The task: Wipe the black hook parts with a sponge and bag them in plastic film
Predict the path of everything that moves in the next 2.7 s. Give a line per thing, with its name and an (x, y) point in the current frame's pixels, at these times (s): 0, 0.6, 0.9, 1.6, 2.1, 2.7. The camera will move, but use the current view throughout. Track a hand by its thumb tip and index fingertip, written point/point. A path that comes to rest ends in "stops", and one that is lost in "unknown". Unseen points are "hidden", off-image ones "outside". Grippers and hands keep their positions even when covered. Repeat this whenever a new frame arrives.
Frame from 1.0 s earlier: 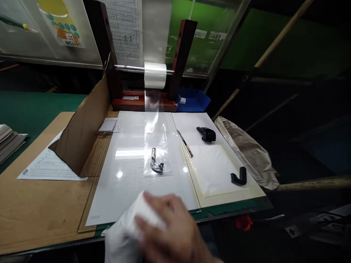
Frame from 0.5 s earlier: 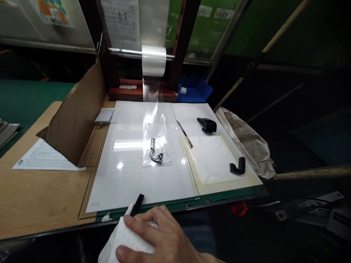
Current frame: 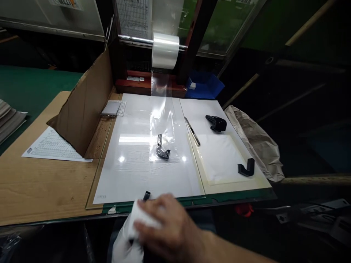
white sponge: (140, 218) (153, 186) (153, 181) (149, 195) (160, 186) (151, 190)
black hook part: (145, 199) (137, 217) (140, 205) (138, 217) (139, 202) (138, 207)
left hand: (138, 217)/(135, 207) (140, 218)/(137, 206) (130, 208)/(139, 201) (122, 200)/(139, 189) (129, 204)/(132, 193) (130, 203)/(135, 195)
right hand: (147, 222)/(142, 211) (151, 203)/(146, 194) (151, 199)/(143, 188) (158, 208)/(145, 200) (168, 200)/(154, 187) (151, 204)/(143, 193)

